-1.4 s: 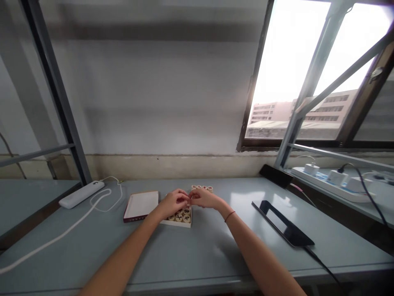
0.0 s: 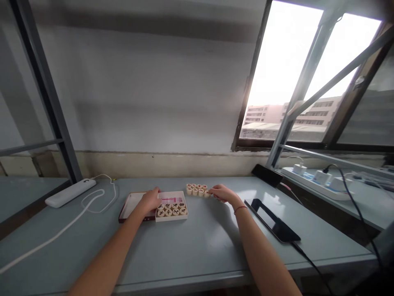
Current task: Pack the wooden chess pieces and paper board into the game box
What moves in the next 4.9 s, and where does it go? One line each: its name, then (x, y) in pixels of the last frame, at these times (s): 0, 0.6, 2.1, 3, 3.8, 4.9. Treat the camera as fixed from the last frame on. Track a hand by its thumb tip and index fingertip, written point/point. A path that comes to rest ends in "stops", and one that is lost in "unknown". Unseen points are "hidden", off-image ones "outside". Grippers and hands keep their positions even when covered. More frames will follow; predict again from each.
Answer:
round wooden chess piece: hidden hidden (178, 192) (187, 191) (191, 198) (191, 197)
left hand: (157, 200)/(159, 195) (158, 197)/(162, 191) (179, 192)/(178, 191) (181, 196)/(181, 187) (159, 197)/(164, 192) (163, 191)/(165, 186)
right hand: (209, 192)/(215, 195) (209, 194)/(213, 197) (182, 193)/(180, 195) (188, 190)/(195, 198) (192, 195)/(198, 203) (194, 201)/(198, 204)

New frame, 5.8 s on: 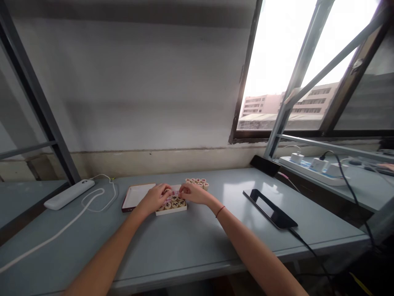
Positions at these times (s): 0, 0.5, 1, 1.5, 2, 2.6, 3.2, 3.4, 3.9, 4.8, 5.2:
round wooden chess piece: (179, 195) (193, 183) (193, 194) (194, 194) (194, 194) hidden hidden hidden hidden hidden hidden
round wooden chess piece: hidden (171, 189) (174, 191) (196, 186) (199, 193) (195, 191) hidden hidden hidden hidden hidden
round wooden chess piece: hidden hidden hidden hidden hidden hidden hidden (180, 195) (192, 182) (188, 189) hidden
left hand: (172, 192)/(172, 192) (173, 188)/(174, 186) (179, 194)/(177, 187) (178, 195)/(177, 187) (177, 196)/(178, 190) (177, 196)/(178, 194) (175, 197)/(176, 197) (175, 197)/(177, 194) (178, 193)/(180, 190) (175, 197)/(176, 199) (174, 197)/(177, 197)
right hand: (180, 195)/(181, 195) (192, 183)/(196, 188) (191, 193)/(199, 197) (194, 185)/(200, 192) (193, 188)/(201, 196) (197, 195)/(202, 198) (181, 196)/(181, 199) (181, 195)/(181, 198) (193, 184)/(197, 189) (187, 192)/(190, 196) (183, 198)/(181, 200)

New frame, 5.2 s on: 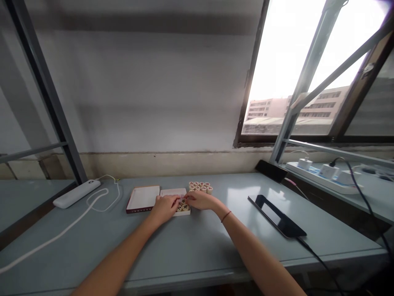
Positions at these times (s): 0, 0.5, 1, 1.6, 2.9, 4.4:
round wooden chess piece: hidden (182, 199) (184, 192) (206, 196) hidden hidden
left hand: (179, 200)/(181, 200) (179, 200)/(183, 198) (180, 191)/(183, 190) (178, 195)/(182, 194) (184, 201)/(188, 196) (182, 201)/(184, 202)
right hand: (187, 201)/(185, 203) (186, 201)/(185, 204) (183, 195)/(185, 198) (205, 197)/(212, 201) (189, 199)/(191, 203) (187, 202)/(190, 206)

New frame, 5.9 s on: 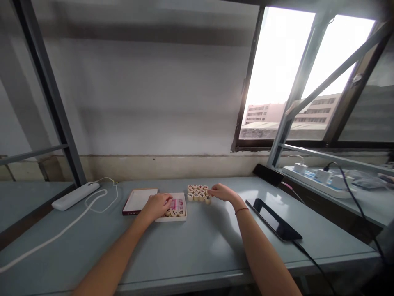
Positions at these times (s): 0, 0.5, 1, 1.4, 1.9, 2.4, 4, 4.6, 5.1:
round wooden chess piece: hidden (161, 214) (163, 213) (164, 212) (166, 212) (192, 206) hidden hidden hidden
right hand: (209, 192)/(215, 197) (182, 202)/(188, 211) (183, 201)/(190, 209) (184, 201)/(185, 207) (166, 217)/(168, 212) (194, 202)/(201, 206) (192, 202)/(201, 207) (189, 208)/(195, 210) (188, 208)/(196, 210)

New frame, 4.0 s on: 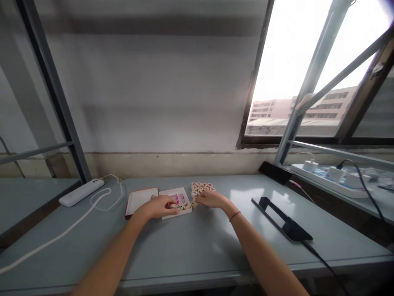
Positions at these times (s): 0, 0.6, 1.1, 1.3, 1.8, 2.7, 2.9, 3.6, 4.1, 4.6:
round wooden chess piece: hidden (173, 205) (172, 205) (172, 205) (194, 190) (202, 203) (201, 202) (199, 202) hidden hidden
round wooden chess piece: hidden hidden hidden hidden hidden hidden hidden (173, 209) (186, 195) hidden
right hand: (197, 200)/(205, 205) (193, 206)/(199, 208) (193, 206)/(200, 207) (193, 206)/(200, 207) (191, 193)/(201, 199) (203, 202)/(210, 207) (200, 206)/(209, 209) (198, 203)/(206, 207) (187, 196)/(191, 202) unknown

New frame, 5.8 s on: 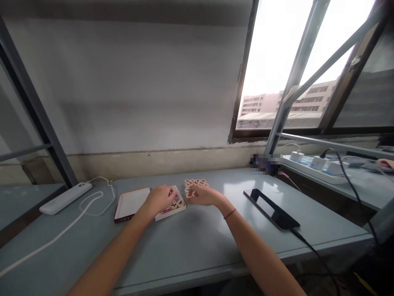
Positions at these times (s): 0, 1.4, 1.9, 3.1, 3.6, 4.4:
round wooden chess piece: hidden (196, 185) (202, 196) stops
round wooden chess piece: hidden (172, 183) (179, 188) (188, 197) stops
left hand: (176, 191)/(172, 196) (175, 186)/(174, 182) (181, 193)/(181, 185) (190, 206)/(192, 196) (174, 202)/(187, 194) (176, 199)/(176, 204)
right hand: (189, 203)/(190, 199) (199, 188)/(204, 192) (203, 199)/(210, 201) (200, 197)/(210, 204) (206, 204)/(210, 207) (207, 198)/(212, 202)

